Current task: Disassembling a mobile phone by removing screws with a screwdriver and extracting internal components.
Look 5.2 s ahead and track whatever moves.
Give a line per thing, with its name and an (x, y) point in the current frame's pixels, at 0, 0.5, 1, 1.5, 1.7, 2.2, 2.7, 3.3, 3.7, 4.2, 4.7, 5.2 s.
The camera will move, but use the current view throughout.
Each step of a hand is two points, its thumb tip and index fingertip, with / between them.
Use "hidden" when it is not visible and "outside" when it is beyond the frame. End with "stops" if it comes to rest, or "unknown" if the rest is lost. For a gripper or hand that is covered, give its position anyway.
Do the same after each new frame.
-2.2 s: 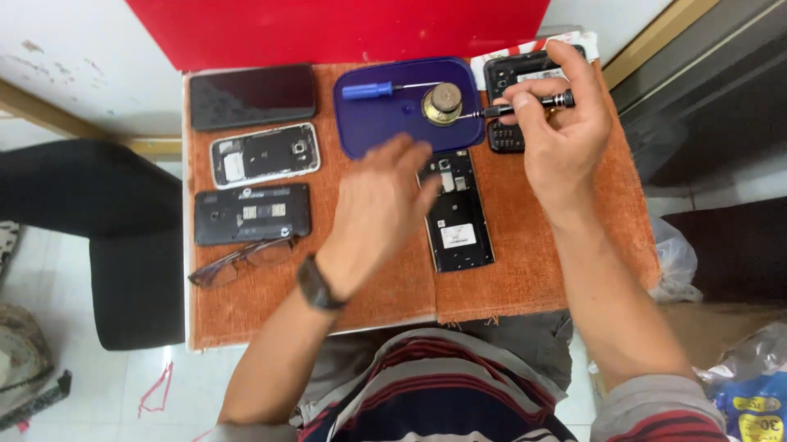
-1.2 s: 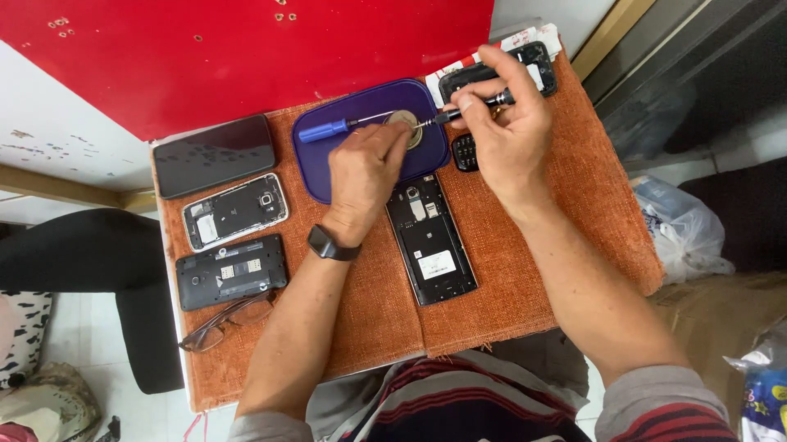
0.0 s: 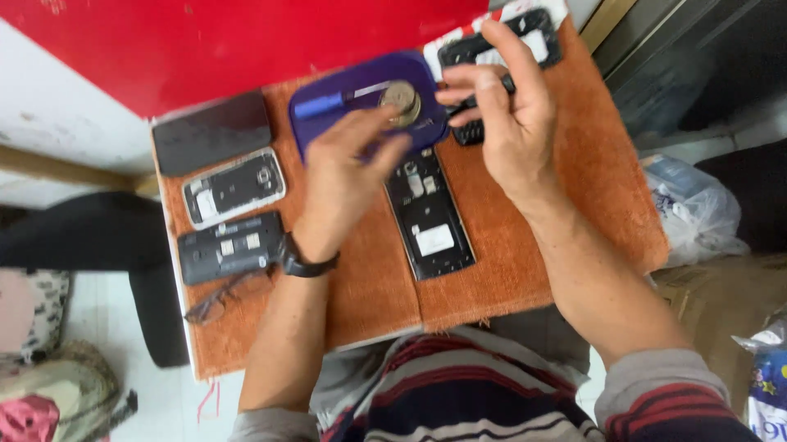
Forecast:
black precision screwdriver: (473, 101) (404, 175) (374, 174) (378, 177) (382, 176) (370, 174) (381, 185) (383, 180) stops
black opened smartphone with white label: (427, 215) (427, 215) (427, 215) (427, 215) (452, 206) (446, 207) (429, 211) stops
left hand: (404, 136)/(398, 108) (413, 187)/(412, 161) (388, 182)/(386, 177) (394, 193)/(371, 146) (400, 192)/(378, 148) (389, 188)/(363, 146) (398, 198)/(378, 157) (402, 193)/(383, 155) (403, 191)/(385, 153) stops
right hand: (485, 72)/(486, 24) (431, 214)/(425, 159) (371, 372)/(379, 367) (397, 280)/(404, 279) (439, 196)/(441, 201) (446, 203)/(445, 176) (427, 212)/(426, 180) (432, 192)/(428, 171) stops

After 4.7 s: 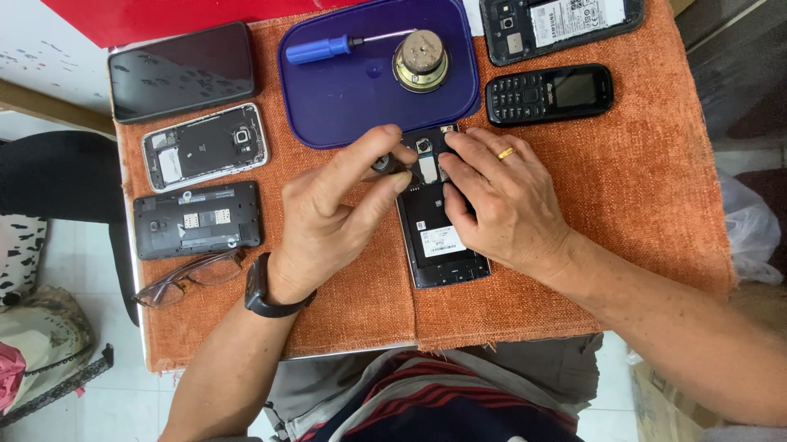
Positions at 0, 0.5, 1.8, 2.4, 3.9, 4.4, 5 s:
black precision screwdriver: (389, 165) (391, 165) (394, 140) hidden (400, 189) (408, 179) hidden
left hand: (407, 180)/(393, 130) (409, 183)/(396, 131) (422, 152)/(406, 121) (433, 165)/(427, 126) (411, 184)/(422, 143) (410, 180)/(429, 140) (405, 186)/(419, 138)

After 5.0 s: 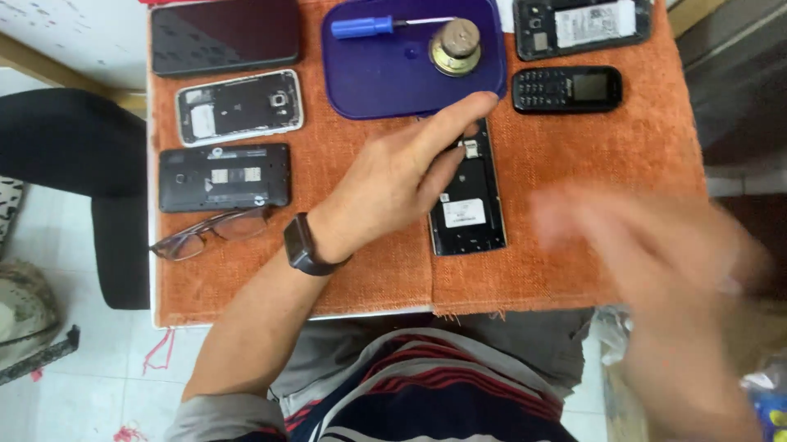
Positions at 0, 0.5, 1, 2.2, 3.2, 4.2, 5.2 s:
black opened smartphone with white label: (464, 187) (465, 190) (467, 195) (481, 168) (468, 183) stops
left hand: (450, 154)/(483, 101) (474, 134)/(483, 86) (490, 138)/(511, 79) (456, 145)/(494, 91) (450, 123)/(476, 123) (457, 133)/(451, 144) (452, 145)/(443, 161)
right hand: (586, 197)/(545, 196) (483, 128)/(468, 123) (493, 124)/(481, 131) (725, 231)/(723, 218) (492, 132)/(491, 123) (493, 131)/(493, 134) (496, 131)/(490, 131)

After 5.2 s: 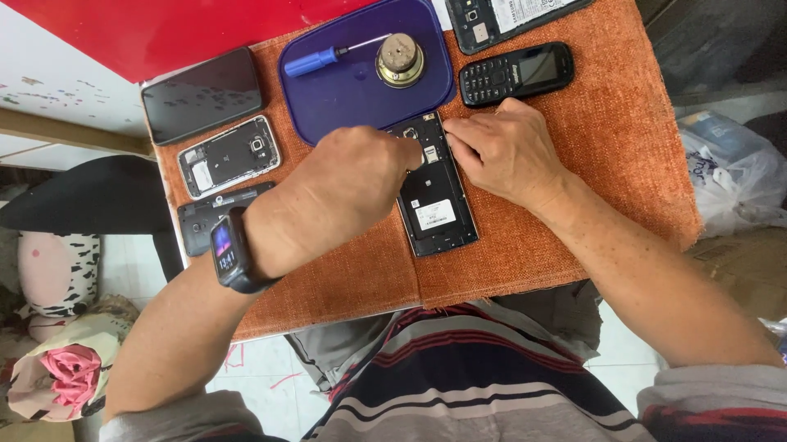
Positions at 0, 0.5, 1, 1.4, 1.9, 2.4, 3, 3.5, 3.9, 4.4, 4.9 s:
left hand: (397, 162)/(395, 176) (392, 152)/(390, 162) (392, 163)/(392, 174) (401, 168)/(409, 175) (388, 168)/(408, 180) (422, 162)/(441, 168) (430, 139)/(436, 130) (415, 156)/(419, 130) (405, 151)/(428, 123) (414, 156)/(438, 133) (421, 154)/(433, 132)

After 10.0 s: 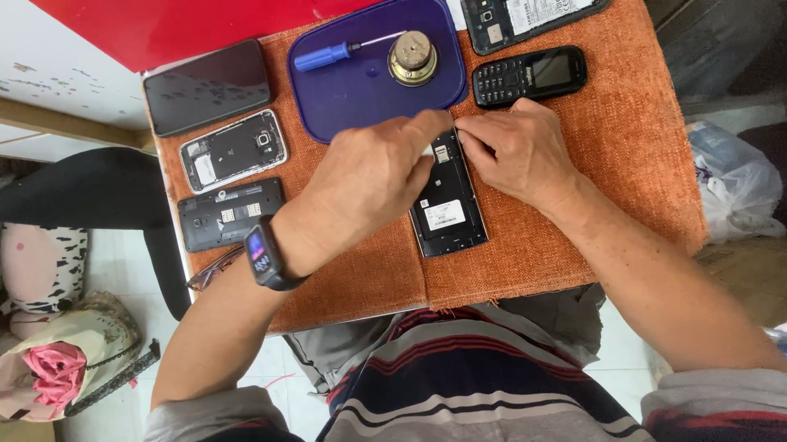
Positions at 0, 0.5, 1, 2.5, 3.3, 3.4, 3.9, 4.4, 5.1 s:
left hand: (429, 158)/(444, 129) (423, 160)/(452, 131) (417, 165)/(445, 122) (424, 162)/(448, 119) (427, 169)/(437, 132) (426, 168)/(435, 124) (438, 162)/(449, 106) (440, 162)/(456, 112) (433, 159)/(439, 116)

